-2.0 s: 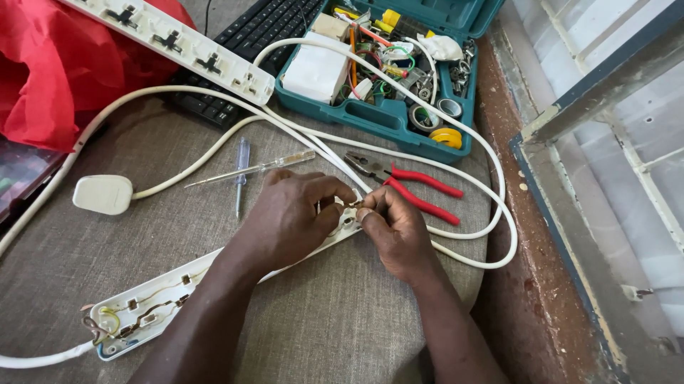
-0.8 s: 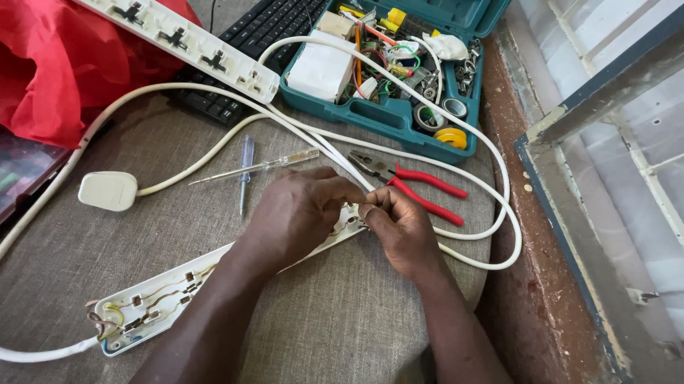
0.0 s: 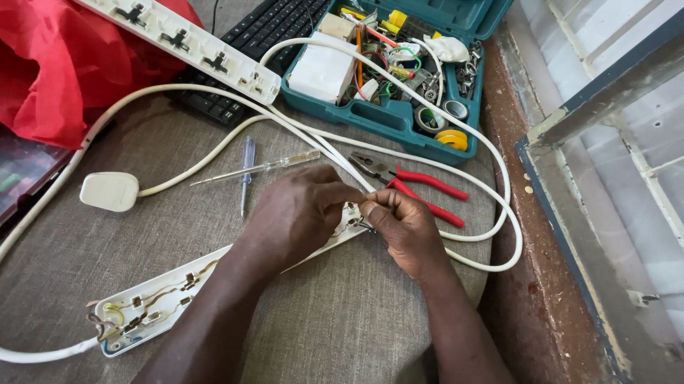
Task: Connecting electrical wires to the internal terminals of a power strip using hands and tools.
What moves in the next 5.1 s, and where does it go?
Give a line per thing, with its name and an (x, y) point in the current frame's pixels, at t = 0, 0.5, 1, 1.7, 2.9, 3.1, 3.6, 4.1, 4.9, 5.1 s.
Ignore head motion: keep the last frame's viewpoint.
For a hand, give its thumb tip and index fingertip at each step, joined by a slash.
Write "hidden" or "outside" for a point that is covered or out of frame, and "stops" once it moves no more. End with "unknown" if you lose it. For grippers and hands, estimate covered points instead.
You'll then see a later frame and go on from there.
left hand: (336, 196)/(365, 201) (363, 207)/(348, 218) (351, 201)/(345, 220) (346, 199)/(347, 211) (347, 194)/(347, 209) (349, 195)/(347, 209) (347, 194)/(346, 208) (349, 194)/(349, 205) (351, 198)/(346, 217) (349, 201)/(348, 217)
right hand: (362, 204)/(356, 197) (367, 213)/(362, 211) (370, 215)/(370, 210) (375, 211)/(367, 199) (367, 204)/(362, 204) (368, 205)/(362, 199) (364, 208)/(358, 193) (366, 195)/(363, 197) (364, 208)/(365, 198) (360, 208)/(362, 201)

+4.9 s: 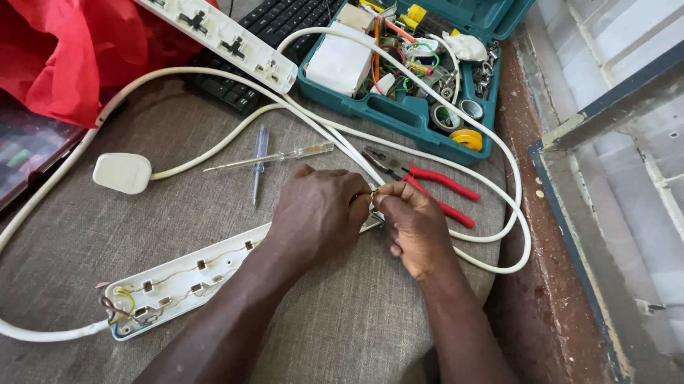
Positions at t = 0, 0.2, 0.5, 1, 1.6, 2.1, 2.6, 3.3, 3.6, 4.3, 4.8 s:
left hand: (366, 192)/(360, 211) (365, 195)/(362, 211) (359, 196)/(359, 214) (360, 190)/(359, 206) (366, 190)/(365, 197) (367, 192)/(363, 197) (364, 185)/(362, 198) (359, 192)/(358, 204) (357, 192)/(359, 206) (362, 189)/(364, 191) (362, 189)/(361, 190)
right hand: (377, 203)/(378, 193) (373, 203)/(375, 196) (377, 209)/(373, 197) (374, 201)/(373, 198) (377, 204)/(377, 197) (363, 199)/(374, 198) (400, 233)/(395, 236) (369, 199)/(375, 194) (368, 201)/(374, 195) (370, 202)/(375, 194) (371, 201)/(370, 184)

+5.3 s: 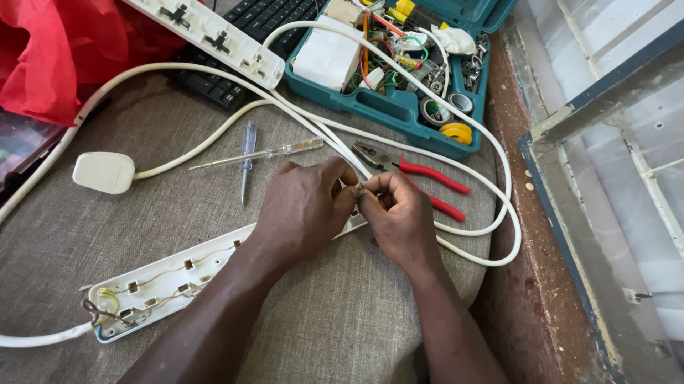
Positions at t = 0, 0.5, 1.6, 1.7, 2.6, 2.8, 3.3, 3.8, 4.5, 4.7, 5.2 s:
left hand: (352, 187)/(352, 188) (352, 187)/(351, 190) (352, 189)/(356, 190) (352, 191)/(356, 192) (346, 194)/(345, 199) (345, 193)/(346, 195) (346, 189)/(350, 192) (345, 190)/(348, 198) (339, 191)/(341, 204) stops
right hand: (358, 195)/(361, 191) (361, 200)/(358, 190) (372, 182)/(360, 184) (371, 181)/(361, 184) (369, 189)/(370, 193) (362, 187)/(364, 183) (374, 183)/(361, 184) (366, 187)/(359, 192) (363, 190)/(364, 190) (363, 190)/(363, 189) (357, 196)/(364, 186)

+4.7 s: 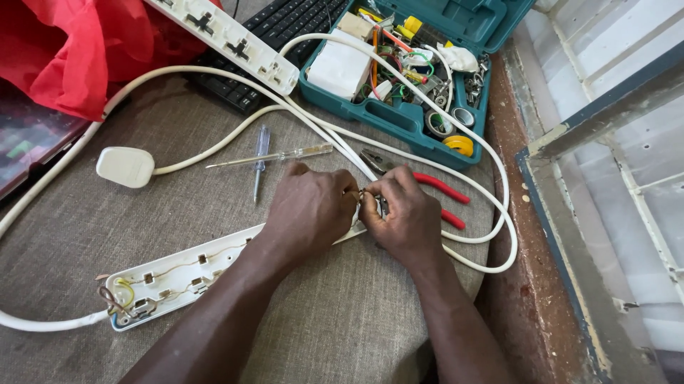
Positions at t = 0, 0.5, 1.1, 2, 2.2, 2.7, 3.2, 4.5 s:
right hand: (369, 196)/(370, 194) (364, 201)/(371, 192) (368, 195)/(365, 194) (360, 196)/(367, 190) (359, 194)/(368, 190) (360, 201)/(364, 190) (368, 194)/(367, 194) (392, 213)/(390, 205)

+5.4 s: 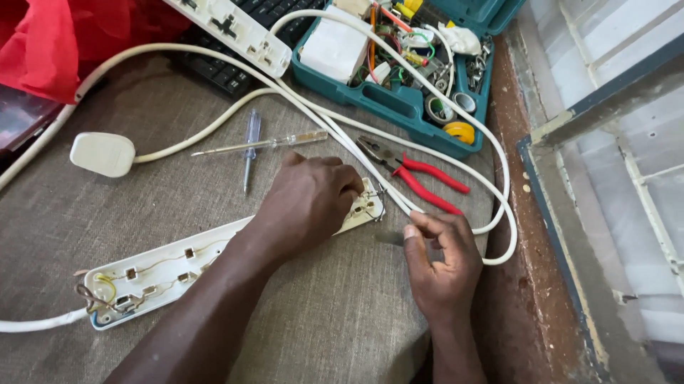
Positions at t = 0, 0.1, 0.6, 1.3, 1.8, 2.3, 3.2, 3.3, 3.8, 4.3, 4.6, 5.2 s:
small dark flat blade: (391, 238) (391, 238) (391, 238) (389, 245) (388, 171) (380, 172) (372, 176) (372, 176) (371, 177) (371, 175) (376, 176) (383, 176)
left hand: (354, 186)/(352, 210) (357, 189)/(356, 208) (355, 187)/(357, 203) (341, 183)/(357, 204) (344, 189)/(357, 198) (342, 190)/(354, 198) (340, 191)/(354, 201) (342, 194)/(354, 203) (341, 197)/(353, 211) (340, 197)/(355, 210) (341, 192)/(357, 202) (350, 196)/(362, 202)
right hand: (410, 231)/(412, 215) (408, 223)/(412, 207) (401, 194)/(402, 179) (393, 257)/(390, 237) (397, 177)/(396, 165) (385, 181)/(387, 166) (374, 183)/(377, 174) (376, 182)/(379, 173) (375, 184)/(376, 176) (375, 182)/(376, 173) (381, 182)/(382, 174) (384, 182)/(387, 174)

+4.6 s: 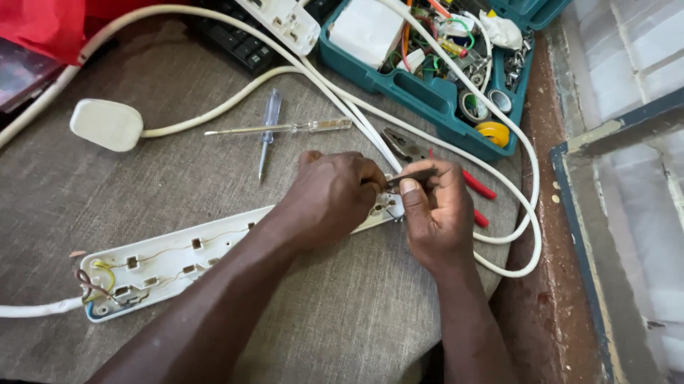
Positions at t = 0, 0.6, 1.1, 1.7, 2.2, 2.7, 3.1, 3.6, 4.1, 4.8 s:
small dark flat blade: (413, 177) (421, 178) (414, 178) (417, 175) (417, 178) (413, 176) (444, 173) (444, 172) (431, 172) (417, 178)
left hand: (364, 188)/(379, 200) (373, 193)/(385, 200) (374, 192)/(384, 199) (373, 188)/(386, 197) (371, 189)/(383, 200) (369, 188)/(382, 197) (374, 187)/(389, 195) (373, 184)/(391, 189) (373, 183)/(388, 189) (369, 185)/(386, 192)
right hand: (411, 182)/(412, 172) (415, 182)/(418, 174) (410, 183)/(409, 175) (416, 182)/(416, 170) (419, 182)/(422, 172) (412, 183)/(414, 173) (442, 176)/(451, 165) (441, 178)/(455, 164) (427, 175)/(442, 165) (413, 181)/(421, 171)

